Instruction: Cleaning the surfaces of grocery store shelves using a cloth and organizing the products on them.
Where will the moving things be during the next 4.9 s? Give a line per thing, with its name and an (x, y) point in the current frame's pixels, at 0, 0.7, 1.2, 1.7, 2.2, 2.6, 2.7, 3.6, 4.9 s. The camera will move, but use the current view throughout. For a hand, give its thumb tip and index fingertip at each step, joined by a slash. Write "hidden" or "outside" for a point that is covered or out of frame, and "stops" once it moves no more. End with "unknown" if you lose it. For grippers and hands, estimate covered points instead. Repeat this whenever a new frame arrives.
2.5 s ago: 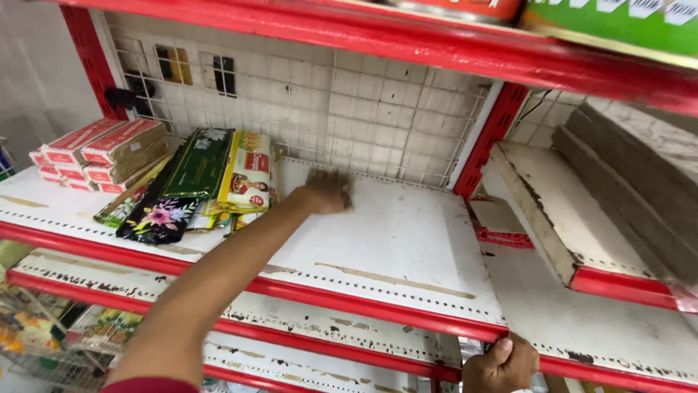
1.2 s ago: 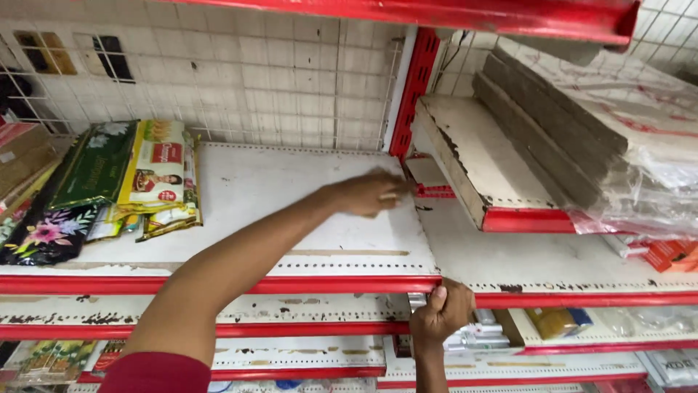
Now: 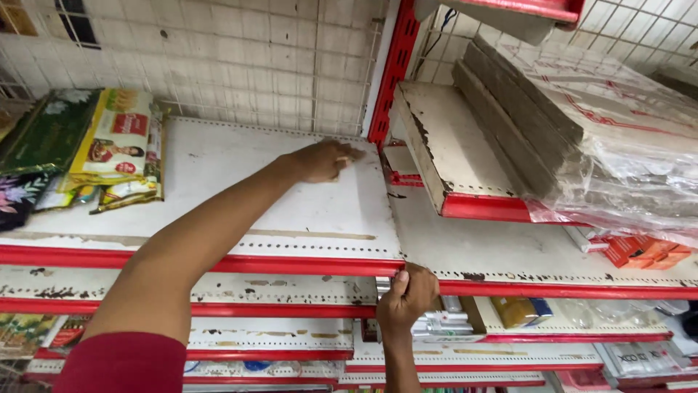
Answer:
khaki cleaning cloth: (345, 153) (289, 238) (172, 232) (151, 163) (194, 126) (120, 183) (85, 231) (193, 151) (219, 164)
left hand: (351, 161)/(365, 155) (238, 295)/(261, 221) (92, 276)/(86, 239) (91, 275)/(67, 238) (80, 274)/(60, 240) (80, 271)/(62, 238) (82, 273)/(64, 239) (91, 275)/(71, 241) (99, 266)/(79, 236)
right hand: (405, 272)/(397, 275) (371, 287)/(381, 275) (202, 260)/(189, 249) (183, 178)/(178, 167) (208, 135)/(209, 122) (153, 209)/(155, 203) (132, 253)/(132, 249) (202, 163)/(216, 160) (226, 171)/(243, 175)

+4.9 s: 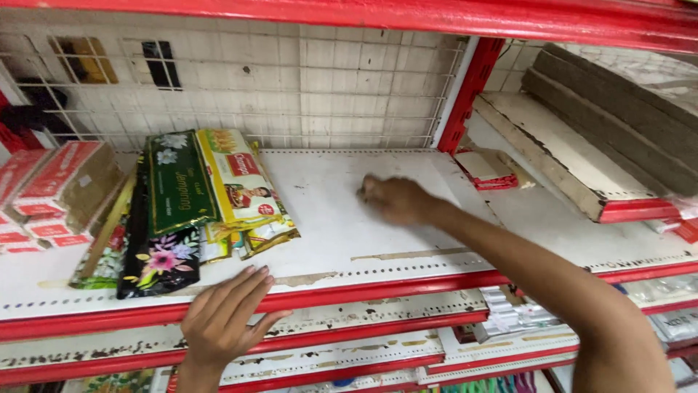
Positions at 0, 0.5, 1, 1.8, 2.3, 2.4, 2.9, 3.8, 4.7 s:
khaki cleaning cloth: (366, 193) (391, 220) (408, 153) (429, 197) (425, 150) (424, 160) (466, 227) (373, 242) (424, 235)
left hand: (286, 304)/(269, 278) (284, 310)/(269, 283) (286, 305)/(267, 279) (275, 327)/(259, 291) (286, 315)/(266, 281) (282, 319)/(263, 282) (277, 316)/(262, 284) (282, 299)/(266, 280) (285, 300)/(271, 283)
right hand: (364, 199)/(371, 200) (395, 237)/(391, 230) (403, 157)/(409, 153) (435, 210)/(435, 206) (428, 159)/(419, 147) (430, 165)/(421, 154) (482, 249)/(471, 230) (357, 289)/(341, 249) (423, 249)/(427, 225)

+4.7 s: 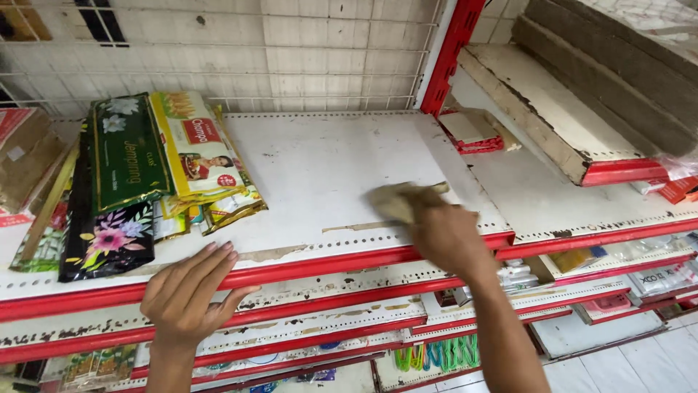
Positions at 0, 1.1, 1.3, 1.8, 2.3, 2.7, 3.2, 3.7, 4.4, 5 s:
khaki cleaning cloth: (399, 203) (377, 201) (287, 241) (449, 176) (322, 245) (436, 182) (347, 230) (284, 219) (292, 117) (314, 248)
left hand: (251, 275)/(234, 258) (250, 273)/(233, 257) (249, 273)/(230, 254) (246, 273)/(230, 257) (243, 276)/(226, 255) (245, 273)/(229, 256) (247, 277)/(232, 256) (253, 285)/(231, 258) (256, 291)/(229, 265) (251, 294)/(229, 266)
right hand: (398, 217)/(403, 192) (370, 217)/(380, 196) (280, 270)/(272, 234) (460, 183)/(451, 165) (327, 277)/(306, 236) (444, 191)/(438, 171) (368, 260)/(342, 234) (288, 233)/(296, 227) (288, 116)/(292, 109) (319, 263)/(314, 248)

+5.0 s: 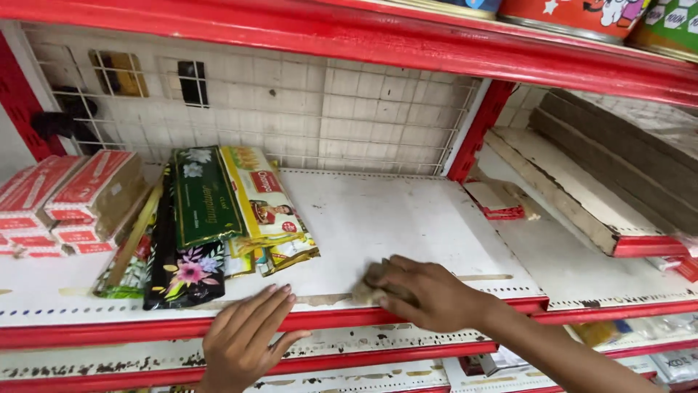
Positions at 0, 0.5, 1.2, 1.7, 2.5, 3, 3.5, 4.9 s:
khaki cleaning cloth: (373, 286) (351, 210) (427, 173) (341, 203) (419, 221) (513, 248) (400, 314) (325, 337)
left hand: (306, 328)/(291, 298) (310, 334)/(289, 293) (291, 325)/(291, 301) (300, 331)/(283, 293) (301, 314)/(289, 292) (304, 315)/(292, 294) (314, 326)/(300, 299) outside
right hand: (380, 300)/(371, 286) (354, 222)/(354, 218) (429, 180)/(414, 165) (342, 204)/(329, 203) (425, 229)/(404, 225) (517, 249)/(508, 241) (403, 332)/(387, 314) (319, 353)/(317, 339)

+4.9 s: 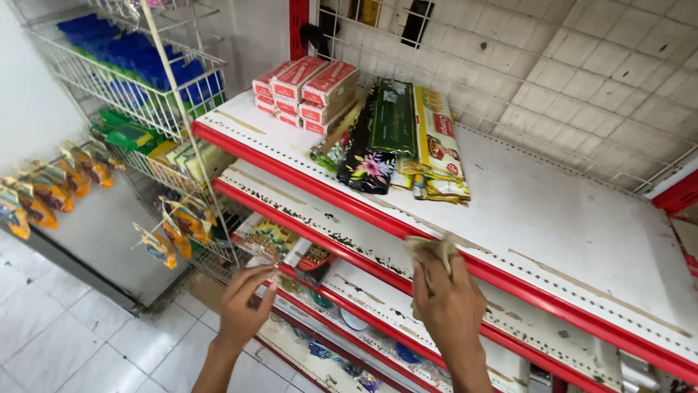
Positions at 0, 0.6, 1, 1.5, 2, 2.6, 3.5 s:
khaki cleaning cloth: (431, 255) (447, 136) (392, 147) (406, 165) (535, 228) (641, 260) (655, 313)
stack of green, yellow and black floral packets: (395, 140) (395, 140) (375, 132) (387, 144) (509, 208) (596, 231) (610, 225)
left hand: (277, 287)/(277, 271) (323, 183)/(317, 129) (342, 179)/(355, 137) (352, 188)/(369, 148) (469, 261)/(488, 218) (576, 283)/(566, 220) (432, 221)/(439, 187)
right hand: (421, 264)/(424, 252) (442, 108)/(451, 116) (366, 133)/(378, 124) (382, 162)/(399, 146) (505, 224)/(517, 217) (628, 250)/(634, 229) (650, 291)/(669, 285)

